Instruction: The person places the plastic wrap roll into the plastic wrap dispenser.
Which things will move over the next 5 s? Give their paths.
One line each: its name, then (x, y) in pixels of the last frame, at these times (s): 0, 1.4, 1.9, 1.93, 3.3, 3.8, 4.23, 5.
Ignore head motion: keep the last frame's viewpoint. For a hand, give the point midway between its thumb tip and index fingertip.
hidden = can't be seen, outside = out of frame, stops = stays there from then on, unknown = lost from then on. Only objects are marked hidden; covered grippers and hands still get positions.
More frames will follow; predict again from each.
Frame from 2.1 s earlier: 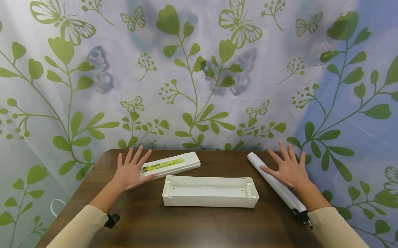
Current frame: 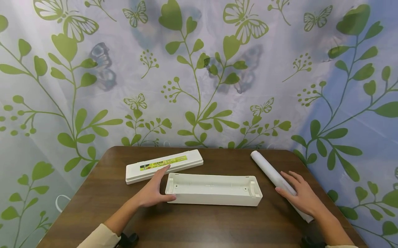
white plastic wrap roll: (279, 183) (279, 183) (279, 183) (279, 183) (277, 182) (273, 175) (271, 173) (267, 170)
right hand: (283, 180) (287, 186) (290, 190) (290, 190) (287, 189) (283, 183) (282, 181) (279, 178)

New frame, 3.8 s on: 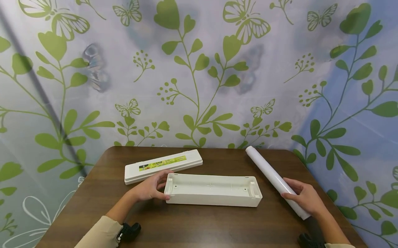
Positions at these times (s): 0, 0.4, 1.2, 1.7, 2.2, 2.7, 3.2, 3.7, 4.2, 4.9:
white plastic wrap roll: (275, 179) (272, 177) (269, 175) (262, 175) (250, 175) (240, 174) (231, 176) (226, 177) (221, 179) (217, 183)
right hand: (285, 187) (284, 185) (281, 183) (275, 184) (264, 184) (255, 184) (247, 184) (242, 185) (239, 185) (235, 188)

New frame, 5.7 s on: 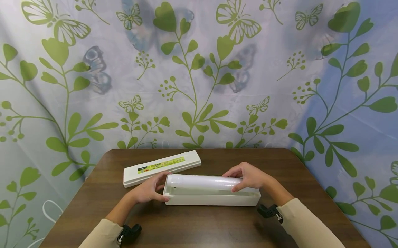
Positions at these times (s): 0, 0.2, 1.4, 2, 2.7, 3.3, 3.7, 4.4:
right hand: (230, 185) (229, 186) (228, 187) (229, 187) (230, 188) (230, 188) (231, 187) (240, 182)

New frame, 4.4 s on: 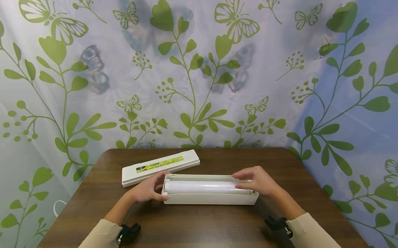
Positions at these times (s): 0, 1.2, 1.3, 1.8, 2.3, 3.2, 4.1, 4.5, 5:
left hand: (172, 186) (171, 185) (172, 185) (171, 185) (165, 188) (145, 182) (132, 175) stops
right hand: (238, 182) (257, 179) (257, 179) (257, 183) (256, 185) (254, 187) stops

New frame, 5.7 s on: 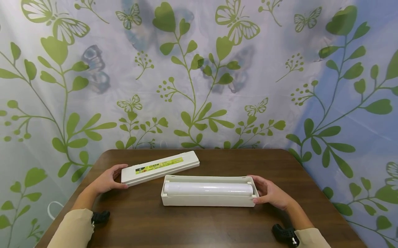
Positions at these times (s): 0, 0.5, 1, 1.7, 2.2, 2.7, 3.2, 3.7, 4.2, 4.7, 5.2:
white dispenser lid with green label: (161, 167) (161, 167) (161, 167) (161, 168) (162, 169) (163, 168) (164, 168) (165, 167) (167, 166) (173, 163) (178, 162)
left hand: (130, 176) (130, 177) (130, 177) (131, 179) (132, 179) (134, 179) (135, 178) (136, 175) (137, 174) (141, 172) (144, 172)

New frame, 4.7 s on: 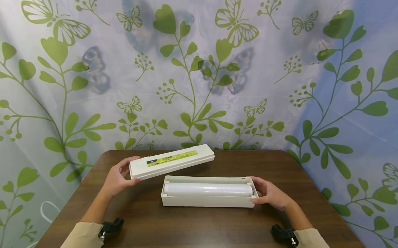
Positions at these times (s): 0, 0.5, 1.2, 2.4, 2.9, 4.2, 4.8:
white dispenser lid with green label: (173, 161) (178, 160) (184, 161) (193, 162) (195, 165) (204, 171) (208, 177)
left hand: (142, 169) (145, 169) (150, 169) (156, 169) (158, 170) (165, 173) (169, 180)

